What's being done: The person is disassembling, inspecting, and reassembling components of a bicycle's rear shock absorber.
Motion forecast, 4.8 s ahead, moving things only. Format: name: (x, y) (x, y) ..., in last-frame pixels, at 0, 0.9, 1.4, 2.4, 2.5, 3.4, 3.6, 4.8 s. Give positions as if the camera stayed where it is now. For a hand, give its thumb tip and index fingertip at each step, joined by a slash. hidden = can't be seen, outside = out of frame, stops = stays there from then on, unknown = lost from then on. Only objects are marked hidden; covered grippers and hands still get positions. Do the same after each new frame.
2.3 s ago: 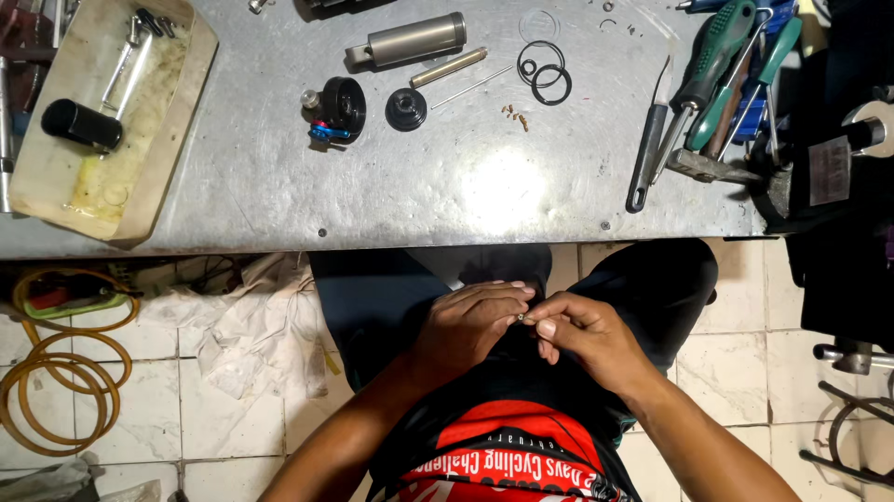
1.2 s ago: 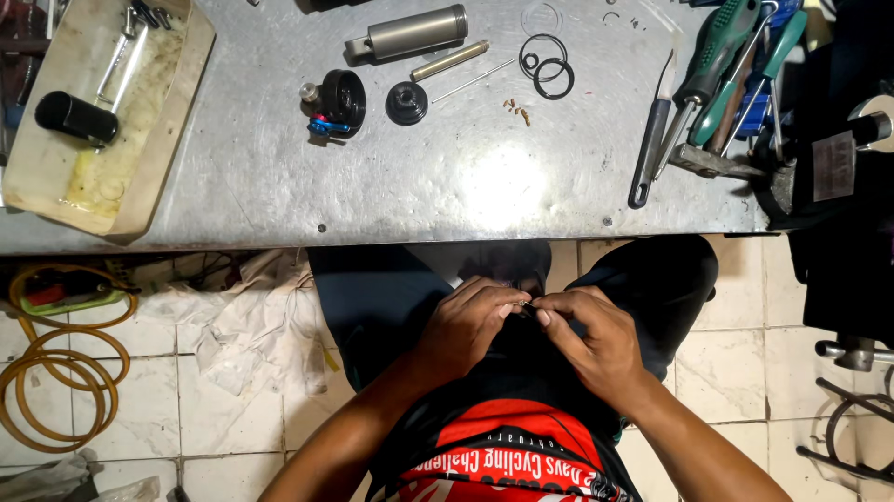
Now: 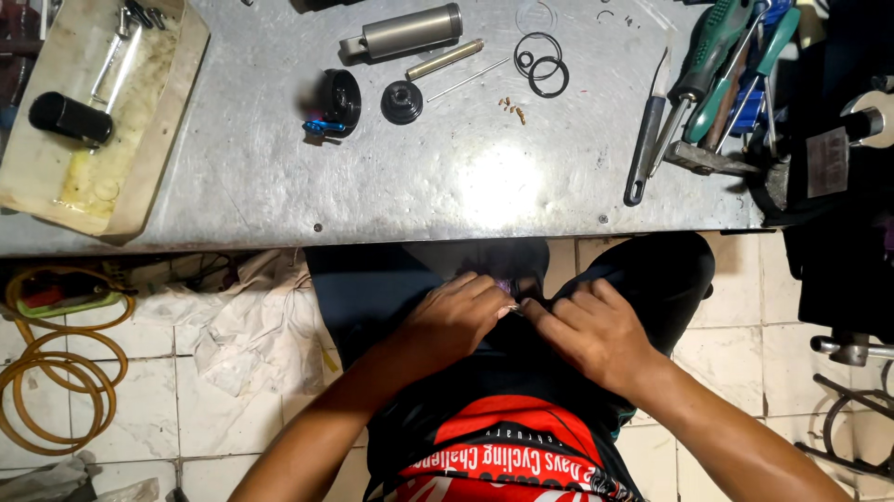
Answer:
thin metal pick needle: hidden (531, 312) (528, 316) (522, 318) (523, 317) (530, 313) (552, 307) (529, 295)
left hand: (503, 304)/(497, 312) (510, 313)/(517, 311) (513, 314)/(523, 312) (505, 315)/(510, 313) (506, 318)/(512, 314) (513, 307)/(534, 304) (558, 381)/(577, 374) (510, 291)/(527, 281)
right hand: (537, 321)/(544, 327) (539, 317)/(531, 314) (535, 319)/(530, 318) (531, 320)/(528, 321) (536, 324)/(527, 326) (544, 321)/(536, 315) (563, 318)/(557, 311) (548, 308)/(542, 294)

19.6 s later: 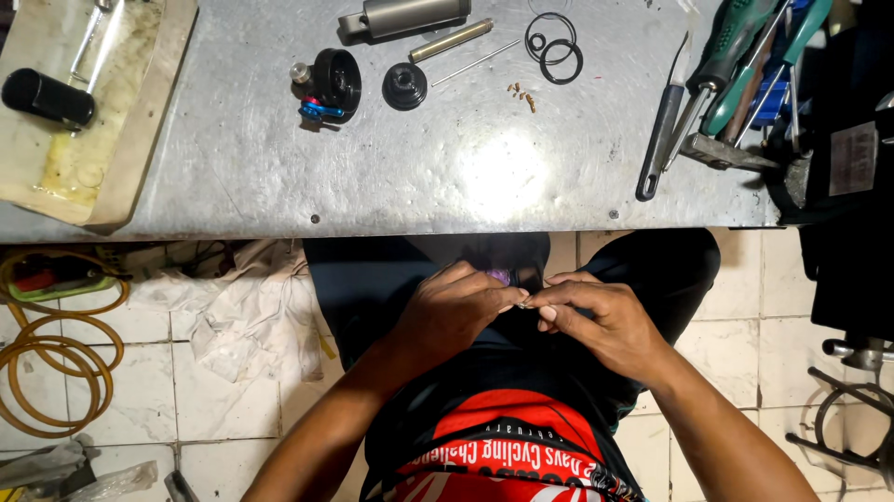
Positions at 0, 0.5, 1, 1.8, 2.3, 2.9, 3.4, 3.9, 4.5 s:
small brass valve piece: (522, 303) (522, 299) (522, 299) (535, 180) (530, 170) (523, 158) (526, 166) (524, 168) (523, 173)
thin metal pick needle: hidden hidden hidden (560, 185) (539, 161) (537, 162) (583, 151) (560, 162) (534, 174)
left hand: (508, 298)/(520, 297) (510, 293)/(526, 292) (511, 291)/(530, 289) (524, 180)/(533, 172) unknown
right hand: (546, 307)/(526, 300) (543, 312)/(526, 303) (547, 308)/(534, 301) (578, 189)/(566, 179) (558, 160)/(550, 151) (551, 165)/(547, 158) (592, 155)/(580, 144) (581, 146)/(554, 138) (542, 178)/(539, 171)

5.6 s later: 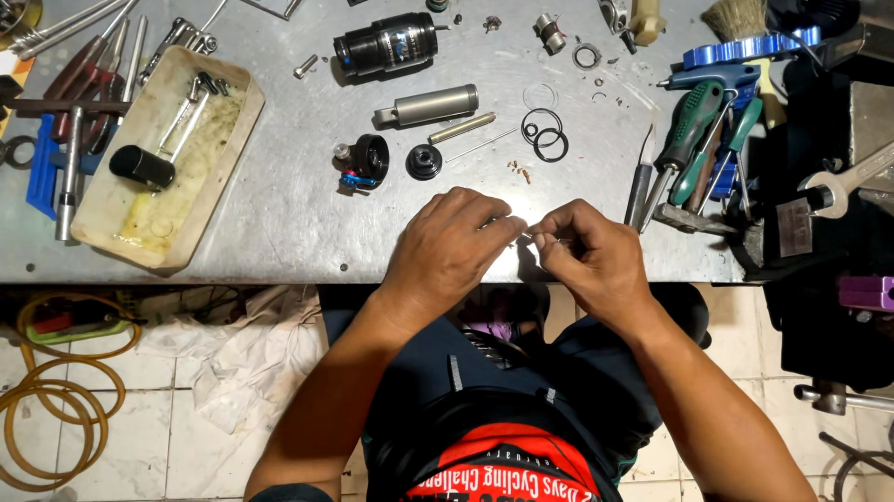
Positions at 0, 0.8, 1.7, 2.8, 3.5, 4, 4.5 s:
thin metal pick needle: (535, 237) (536, 229) hidden (533, 228) (533, 228) (563, 215) (538, 225)
left hand: (514, 226)/(515, 227) (512, 222)/(515, 219) (510, 221)/(513, 216) (510, 221)/(517, 216) (508, 220)/(519, 211) (497, 218)/(507, 210) (496, 218)/(509, 212)
right hand: (542, 241)/(546, 238) (544, 233)/(544, 222) (581, 205)/(560, 201) (546, 227)/(539, 209) (547, 230)/(544, 224) (578, 218)/(576, 210) (548, 229)/(546, 219)

